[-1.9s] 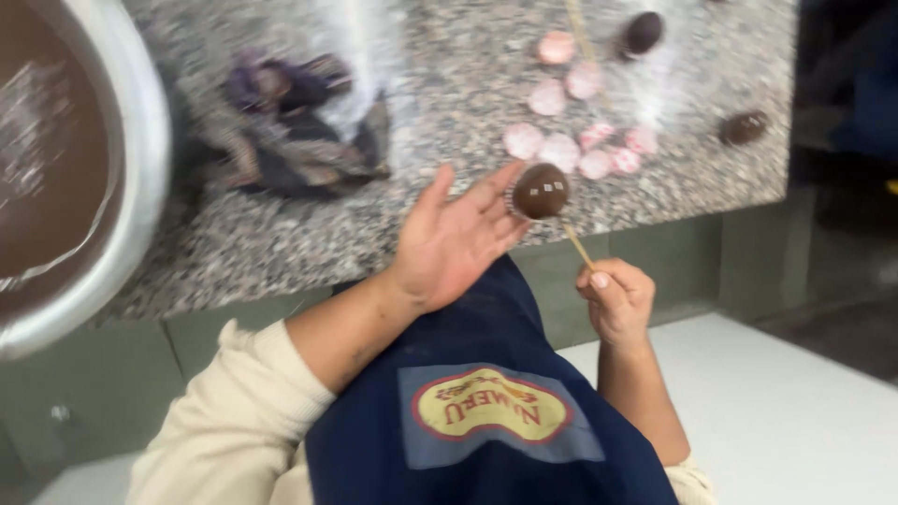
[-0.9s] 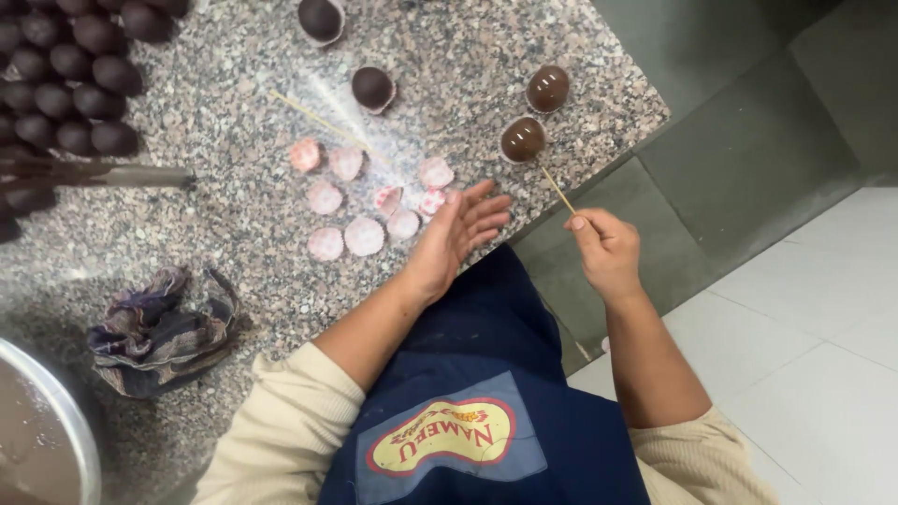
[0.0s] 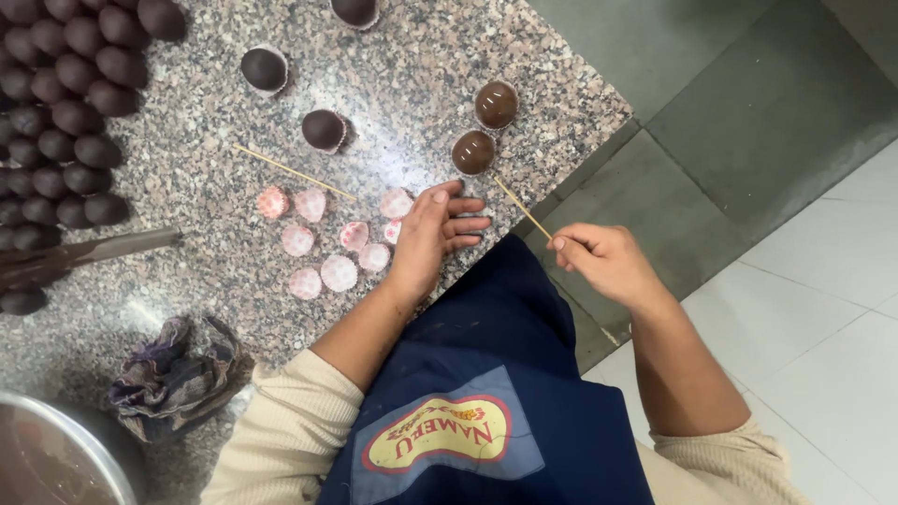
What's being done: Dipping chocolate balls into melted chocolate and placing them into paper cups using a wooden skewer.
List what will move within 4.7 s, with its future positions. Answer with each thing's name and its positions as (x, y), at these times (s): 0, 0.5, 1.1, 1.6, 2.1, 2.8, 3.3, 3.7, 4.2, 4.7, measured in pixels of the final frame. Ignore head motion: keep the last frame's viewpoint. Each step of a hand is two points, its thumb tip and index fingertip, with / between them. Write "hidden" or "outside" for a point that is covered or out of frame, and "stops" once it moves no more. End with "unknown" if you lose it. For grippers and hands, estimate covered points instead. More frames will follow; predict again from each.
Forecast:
wooden skewer: (523, 208) (531, 212) (531, 208) (536, 205) (529, 209) (533, 204) (538, 205) (540, 205) (600, 215) (492, 141)
left hand: (437, 193)/(458, 185) (440, 195)/(460, 186) (439, 195)/(458, 186) (439, 195)/(457, 186) (441, 194)/(458, 185) (441, 192)/(459, 182) (439, 190)/(458, 182) (438, 191)/(457, 181) (435, 193)/(454, 182) (311, 321)/(302, 297)
right hand: (559, 242)/(553, 246) (566, 248)/(568, 252) (568, 245)/(570, 247) (569, 239)/(577, 239) (569, 248)/(561, 246) (570, 244)/(570, 247) (570, 246)/(578, 248) (577, 252)/(582, 251) (658, 258)/(659, 250) (585, 162)/(591, 145)

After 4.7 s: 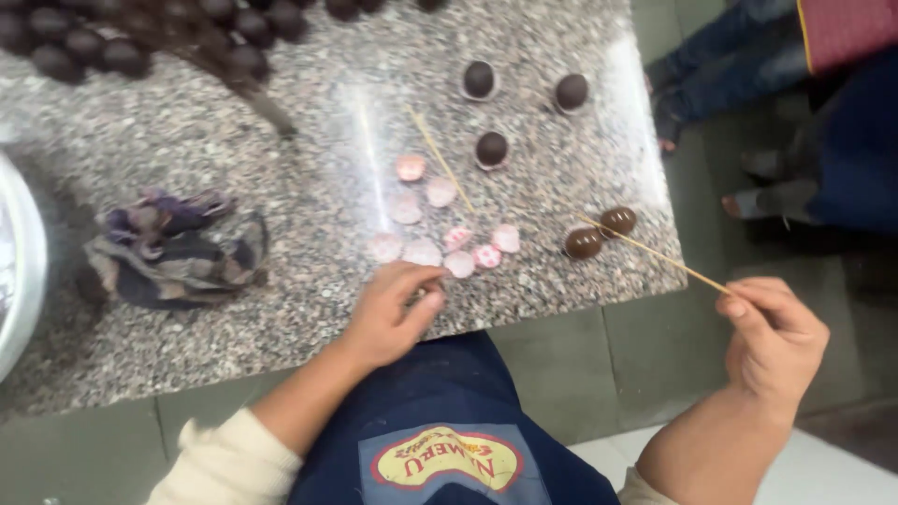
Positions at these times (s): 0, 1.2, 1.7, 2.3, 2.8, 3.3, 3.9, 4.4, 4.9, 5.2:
wooden skewer: (652, 252) outside outside outside outside (213, 103) outside outside (11, 300) outside
round chocolate ball: hidden outside outside outside outside (177, 201) outside outside outside outside
left hand: (435, 299)/(439, 274) (286, 343)/(263, 340) (295, 343)/(273, 343) (297, 338)/(274, 333) (292, 336)/(272, 345) (289, 329)/(273, 329) (193, 370)/(189, 367) (188, 390)/(160, 379) (198, 384)/(179, 375) (206, 382)/(193, 382)
right hand: (726, 302)/(734, 294) outside outside outside outside (167, 4)/(181, 8) outside outside/(15, 256) (28, 291)/(46, 274) outside

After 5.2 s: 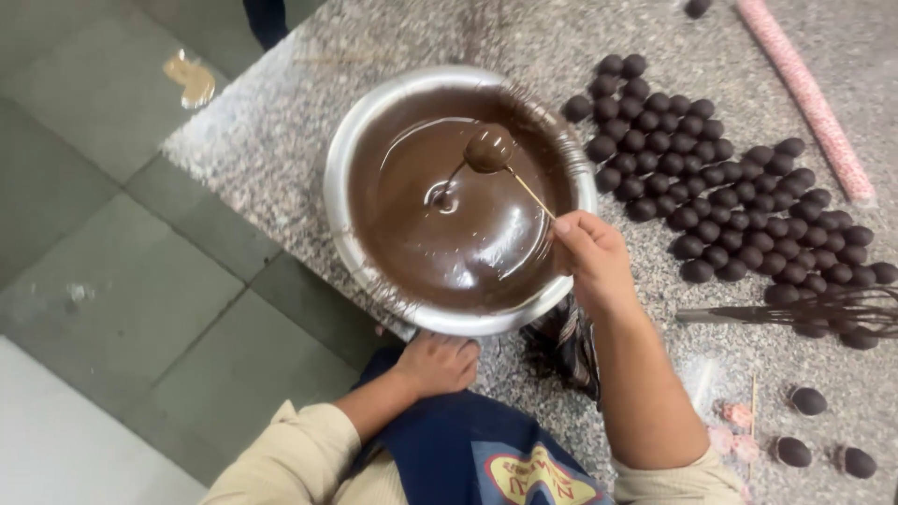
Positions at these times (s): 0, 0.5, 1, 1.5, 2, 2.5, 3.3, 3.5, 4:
wooden skewer: (532, 194) (544, 209) (558, 234) (585, 228) (582, 232) (592, 209) (581, 221) stops
round chocolate ball: (487, 150) (513, 153) (547, 187) (550, 184) (554, 180) (566, 146) (557, 165) (563, 154) (565, 166)
left hand: (472, 363)/(467, 353) (479, 353)/(478, 335) (491, 355)/(497, 340) (490, 352)/(494, 340) (485, 350)/(490, 333) (479, 329)/(487, 312) (482, 340)/(488, 324) stops
right hand: (560, 227)/(551, 240) (561, 252)/(533, 255) (565, 273)/(541, 273) (585, 275)/(571, 262) (591, 274)/(584, 257) (601, 252)/(594, 241) (591, 261)/(584, 250) (599, 262)/(590, 249) (597, 267)/(587, 256)

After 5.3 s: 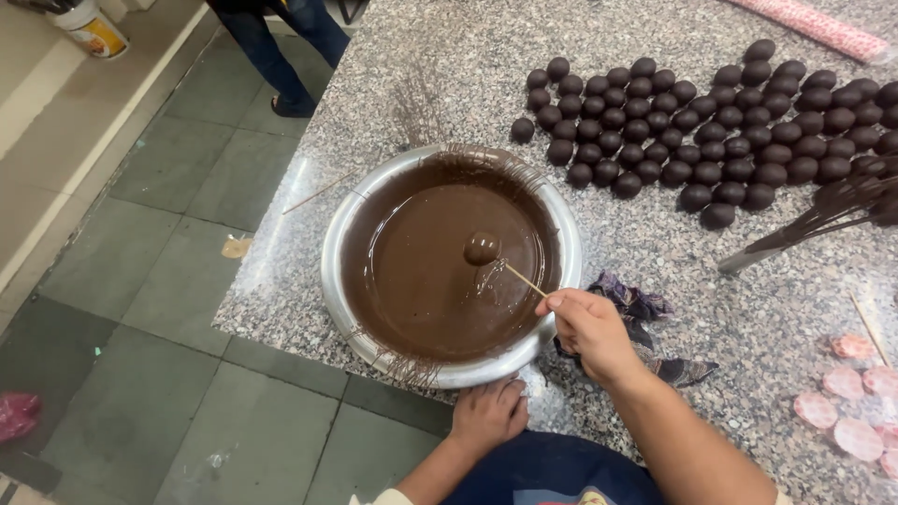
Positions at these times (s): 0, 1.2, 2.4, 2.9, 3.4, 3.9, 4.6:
round chocolate ball: (481, 248) (470, 264) (482, 268) stops
left hand: (522, 399)/(520, 385) (522, 417)/(518, 401) (521, 423)/(517, 405) (518, 423)/(514, 404) stops
right hand: (557, 301)/(543, 312) (545, 319)/(540, 309) stops

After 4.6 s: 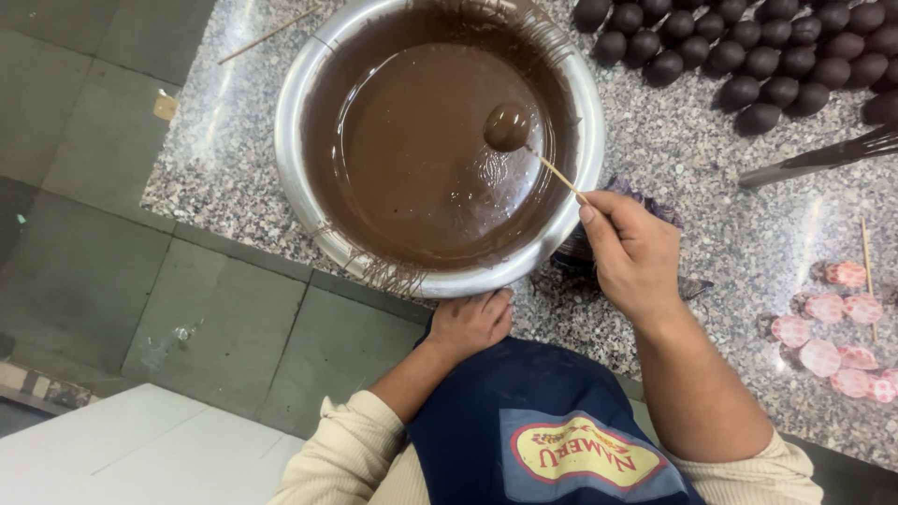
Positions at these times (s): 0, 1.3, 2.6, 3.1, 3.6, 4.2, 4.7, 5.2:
wooden skewer: (556, 173) (574, 168) (571, 165) (577, 167) (573, 174) (604, 170) (592, 177) (599, 172)
round chocolate ball: (507, 126) (530, 117) (529, 113) (533, 116) (523, 131) (555, 105) (538, 121) (557, 104)
right hand: (587, 208)/(584, 196) (596, 205)/(594, 192) (596, 205)/(593, 194) (601, 204)/(597, 193) (603, 206)/(599, 195) (630, 218)/(624, 203) stops

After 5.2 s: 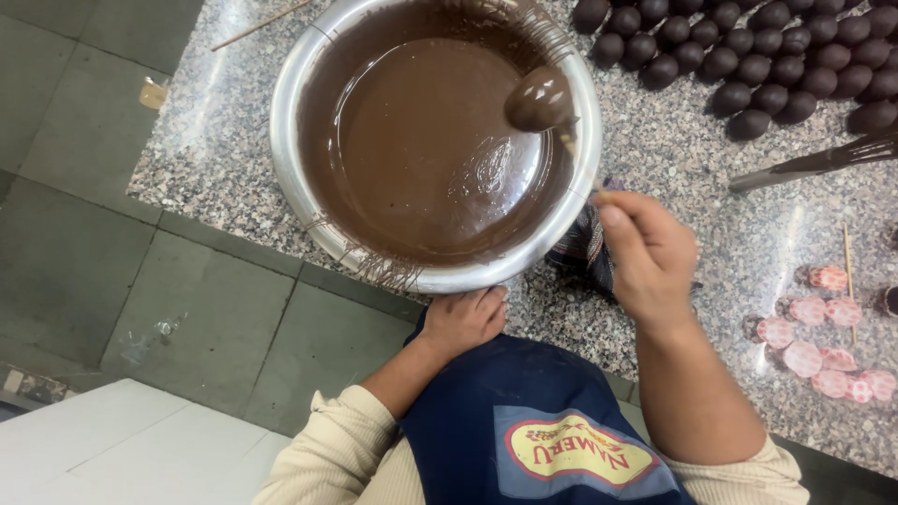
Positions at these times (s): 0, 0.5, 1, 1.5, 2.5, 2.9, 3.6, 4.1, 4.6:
wooden skewer: (581, 166) (565, 172) (577, 173) (584, 167) (565, 176) (561, 175) (558, 180) (564, 175) (567, 182)
round chocolate ball: (539, 100) (520, 124) (531, 116) (540, 110) (528, 125) (523, 128) (519, 136) (530, 129) (529, 134)
right hand: (612, 213)/(604, 199) (595, 216)/(588, 205) (606, 214)/(594, 208) (613, 214)/(600, 205) (587, 212)/(585, 205) stops

